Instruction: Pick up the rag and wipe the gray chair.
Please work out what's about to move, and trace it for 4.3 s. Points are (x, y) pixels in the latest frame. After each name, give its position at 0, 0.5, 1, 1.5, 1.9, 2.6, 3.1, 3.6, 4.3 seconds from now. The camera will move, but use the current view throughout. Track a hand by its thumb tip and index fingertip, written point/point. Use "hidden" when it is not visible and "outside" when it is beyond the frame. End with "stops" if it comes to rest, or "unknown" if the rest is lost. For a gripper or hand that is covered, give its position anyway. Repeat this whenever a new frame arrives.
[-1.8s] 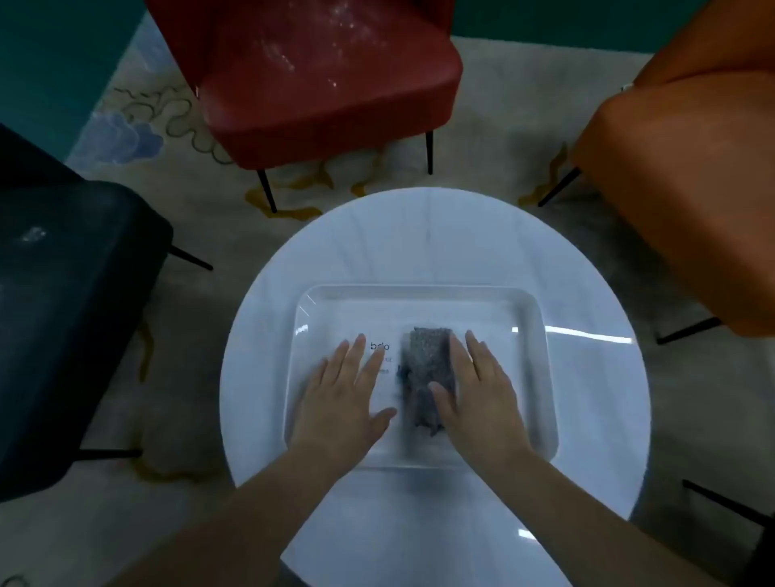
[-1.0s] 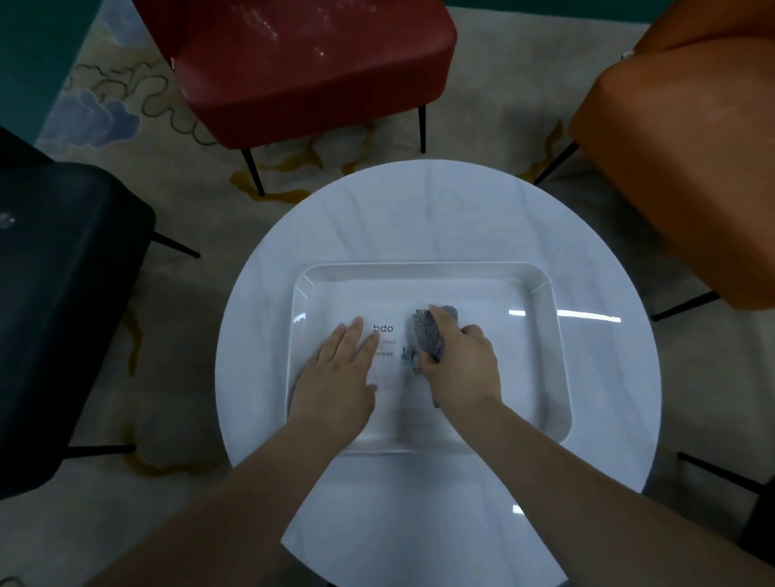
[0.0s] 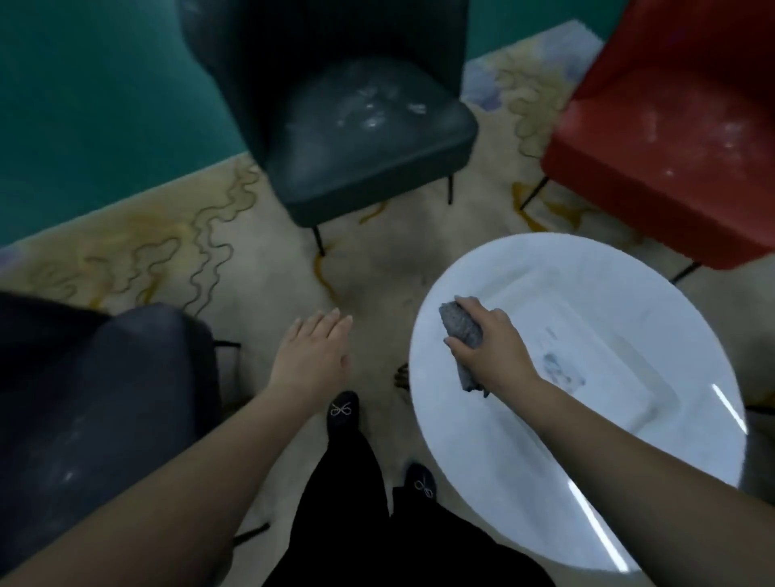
gray rag: (463, 332) (212, 365) (20, 464) outside outside (37, 513) (37, 527) (76, 531) (44, 577)
left hand: (349, 350)/(349, 310) (119, 462)/(85, 428) outside outside outside (72, 568)/(48, 586) (82, 577)/outside (98, 573)/outside (109, 574)/outside
right hand: (446, 334)/(453, 298) (195, 376)/(186, 337) (5, 481)/outside outside outside (41, 522)/(5, 522) (52, 523)/(16, 532) (98, 513)/(60, 538) (61, 568)/(25, 585)

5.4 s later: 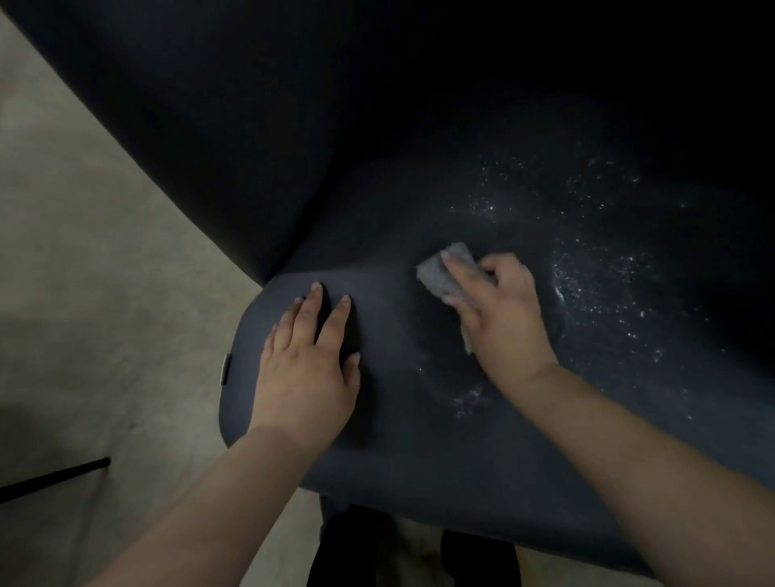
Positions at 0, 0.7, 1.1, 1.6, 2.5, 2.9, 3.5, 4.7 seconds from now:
gray rag: (447, 277) (482, 355) (481, 383) (589, 314) (575, 359) (637, 374) (661, 389) (561, 421)
left hand: (355, 351)/(340, 291) (392, 380)/(377, 314) (398, 376)/(381, 312) (436, 356)/(412, 291) (503, 375)/(492, 310) (506, 376)/(502, 314) (511, 366)/(509, 307) (498, 384)/(501, 325)
right hand: (453, 295)/(446, 254) (490, 382)/(484, 336) (489, 411)/(482, 364) (587, 335)/(601, 293) (569, 383)/(591, 340) (615, 395)/(653, 361) (655, 409)/(680, 374) (545, 438)/(580, 406)

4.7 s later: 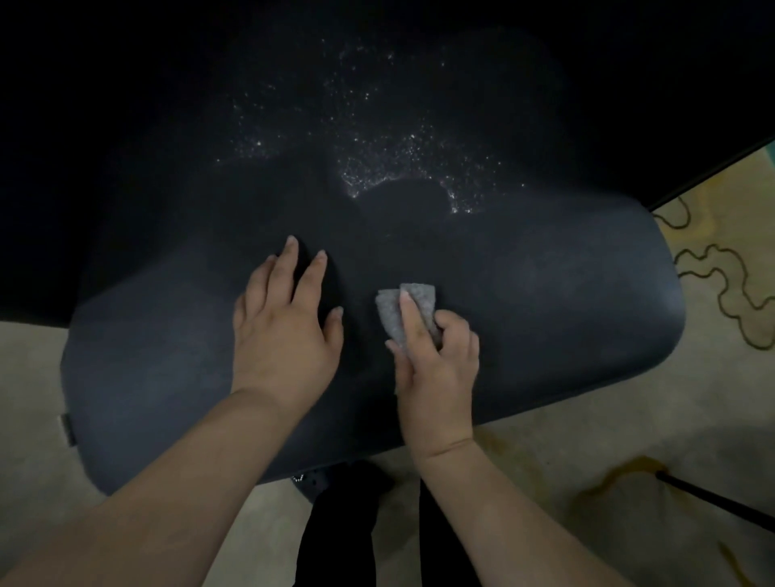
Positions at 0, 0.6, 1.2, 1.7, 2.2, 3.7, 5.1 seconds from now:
gray rag: (403, 316) (542, 204) (442, 197) (481, 159) (462, 168) (328, 143) (410, 86)
left hand: (335, 311)/(315, 255) (344, 287)/(322, 233) (348, 284)/(324, 232) (343, 281)/(322, 230) (321, 278)/(298, 227) (311, 259)/(284, 208) (378, 199)/(354, 151)
right hand: (398, 338)/(412, 294) (531, 216)/(559, 176) (444, 217)/(448, 170) (477, 176)/(487, 129) (450, 185)/(476, 137) (337, 164)/(328, 112) (411, 104)/(411, 67)

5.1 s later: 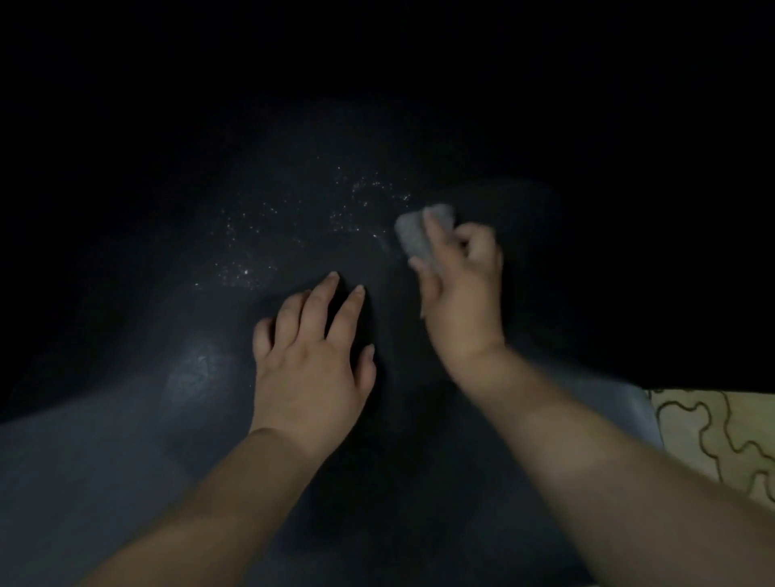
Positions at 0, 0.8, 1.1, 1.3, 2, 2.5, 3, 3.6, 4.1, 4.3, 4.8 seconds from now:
gray rag: (420, 236) (365, 149) (385, 155) (351, 196) (309, 144) (221, 199) (206, 250) (242, 209) (408, 238) (313, 277) (294, 233)
left hand: (364, 351)/(349, 292) (335, 361)/(322, 304) (313, 362)/(297, 306) (306, 362)/(291, 305) (251, 361)/(223, 309) (222, 369)/(182, 315) (200, 375)/(152, 323) (193, 388)/(129, 339) (252, 377)/(204, 317) (281, 370)/(239, 308) (225, 375)/(167, 321)
right hand: (419, 254)/(425, 218) (357, 155)/(375, 161) (384, 161)/(392, 121) (350, 214)/(346, 181) (306, 143)/(319, 153) (230, 217)/(223, 191) (224, 265)/(203, 224) (253, 222)/(245, 179) (405, 253)/(415, 217) (321, 297)/(313, 256) (295, 248)/(298, 199)

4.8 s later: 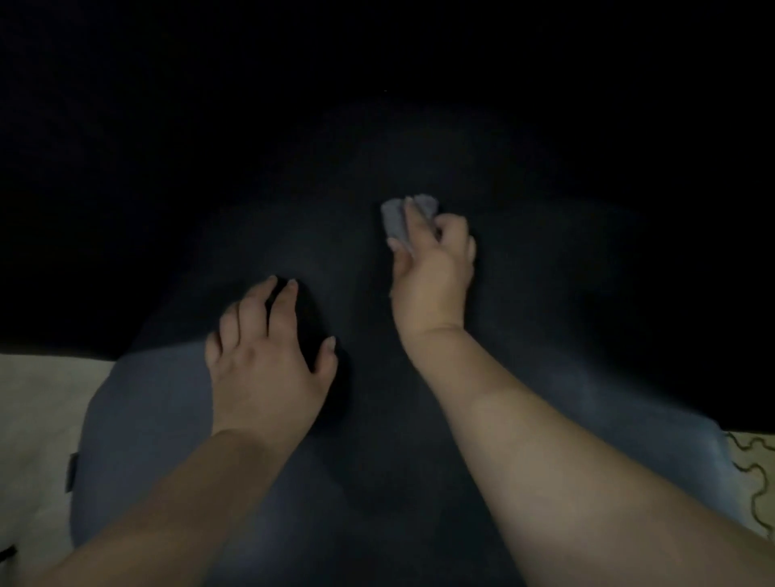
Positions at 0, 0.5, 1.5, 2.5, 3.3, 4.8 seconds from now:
gray rag: (404, 223) (382, 259) (411, 355) hidden hidden hidden
left hand: (327, 342)/(284, 286) (278, 385)/(227, 332) outside unknown
right hand: (402, 237)/(414, 193) (395, 277)/(381, 238) (388, 380)/(381, 182) unknown

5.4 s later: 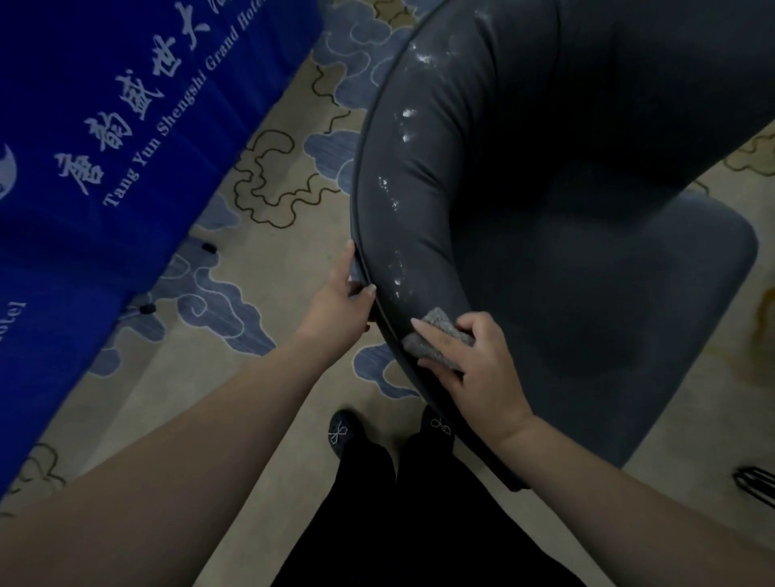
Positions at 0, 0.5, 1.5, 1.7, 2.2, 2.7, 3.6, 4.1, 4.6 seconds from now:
gray rag: (436, 341) (416, 313) (392, 225) (387, 252) (384, 198) (389, 156) (406, 112) (410, 113) (410, 94)
left hand: (372, 285)/(349, 237) (360, 270)/(349, 226) (357, 232)/(353, 189) (356, 208)/(355, 165) (357, 179)/(361, 140) (359, 152)/(364, 116) (368, 127)/(377, 92) (376, 107)/(385, 74) (388, 77)/(403, 45)
right hand: (424, 357)/(419, 319) (407, 327)/(399, 289) (385, 245)/(381, 207) (376, 264)/(374, 230) (378, 208)/(380, 172) (379, 169)/(387, 131) (395, 122)/(408, 88) (400, 120)/(410, 86) (398, 103)/(412, 67)

